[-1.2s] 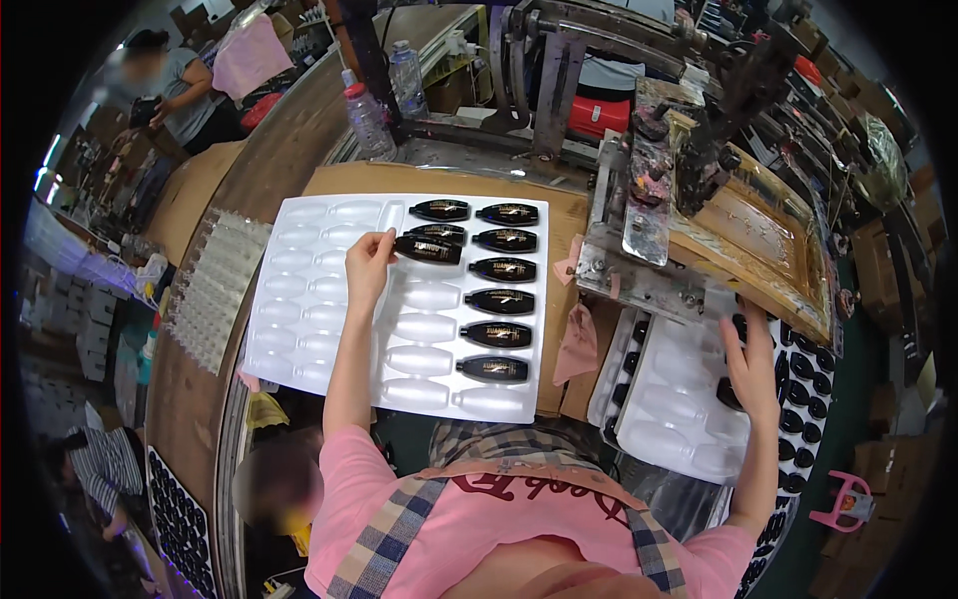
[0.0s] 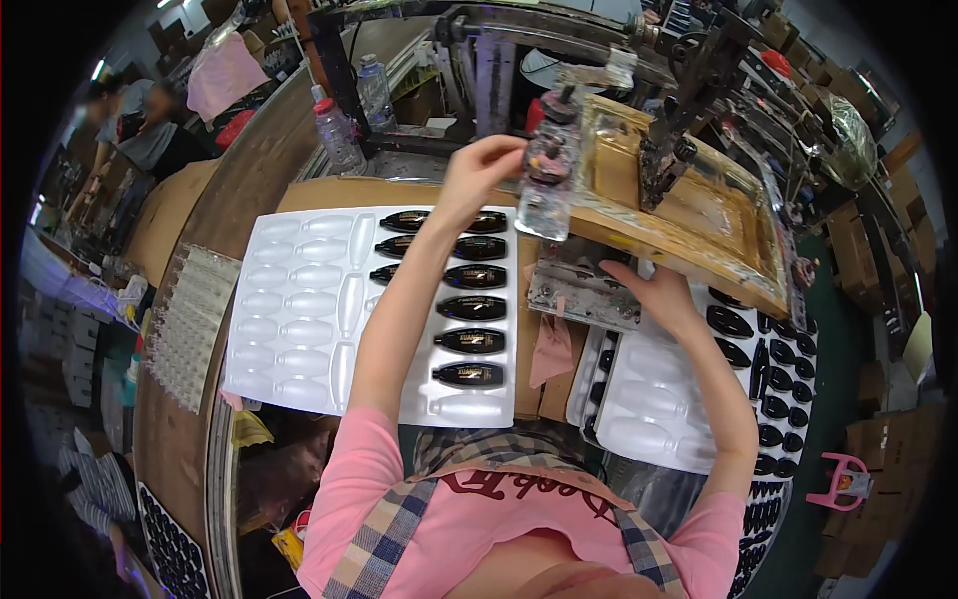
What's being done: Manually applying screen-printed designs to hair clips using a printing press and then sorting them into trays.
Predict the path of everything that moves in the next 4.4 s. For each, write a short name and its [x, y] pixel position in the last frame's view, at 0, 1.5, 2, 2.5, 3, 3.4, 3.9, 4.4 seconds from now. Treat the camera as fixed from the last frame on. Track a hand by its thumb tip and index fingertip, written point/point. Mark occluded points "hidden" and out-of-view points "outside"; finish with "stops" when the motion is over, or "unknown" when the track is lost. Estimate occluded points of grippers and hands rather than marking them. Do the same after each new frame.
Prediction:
black oval hair clip: hidden hidden [410, 272] [390, 333] [370, 338] stops
black oval hair clip: hidden [713, 307] hidden hidden hidden hidden [379, 360] [378, 373]
left hand: [520, 155]/[528, 145] [594, 192]/[595, 177] [370, 248]/[373, 245] [359, 327]/[359, 326] [512, 223]/[511, 211] [546, 154]/[551, 152] [351, 351]/[351, 340] [374, 318]/[371, 306]
right hand: [611, 271]/[625, 240] [694, 306]/[709, 277] [611, 276]/[622, 250] [716, 333]/[736, 308] [728, 330]/[750, 301] [626, 271]/[640, 244] [705, 284]/[715, 267] [745, 309]/[753, 288]

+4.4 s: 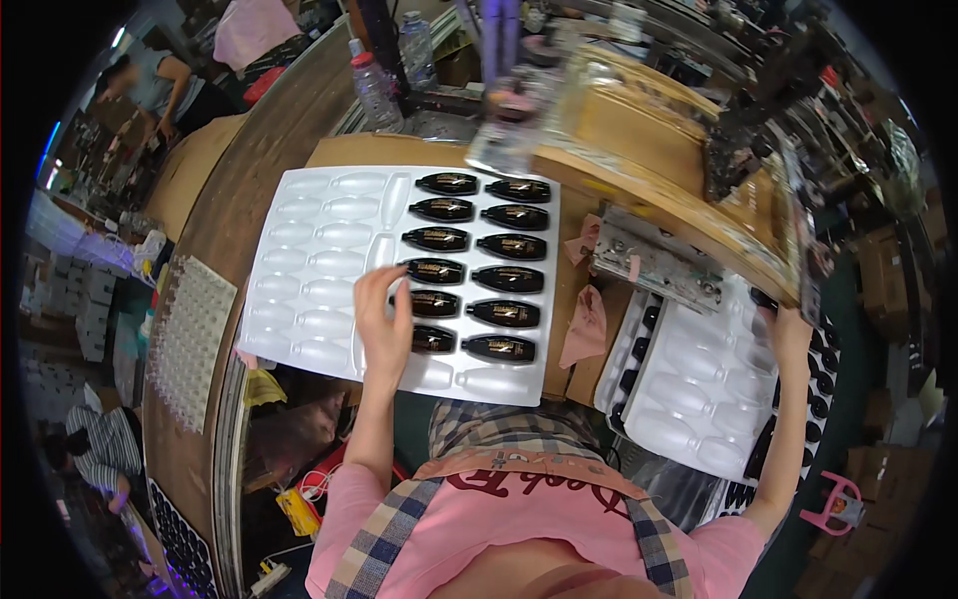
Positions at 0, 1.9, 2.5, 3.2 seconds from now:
black oval hair clip: hidden [652, 236] [527, 314] [420, 377]
left hand: [405, 285]/[402, 272] [483, 295]/[480, 285] [598, 131]/[598, 120] [380, 376]/[379, 369]
right hand: [772, 308]/[783, 288] [764, 266]/[771, 243] [703, 272]/[717, 245] [730, 293]/[741, 260]

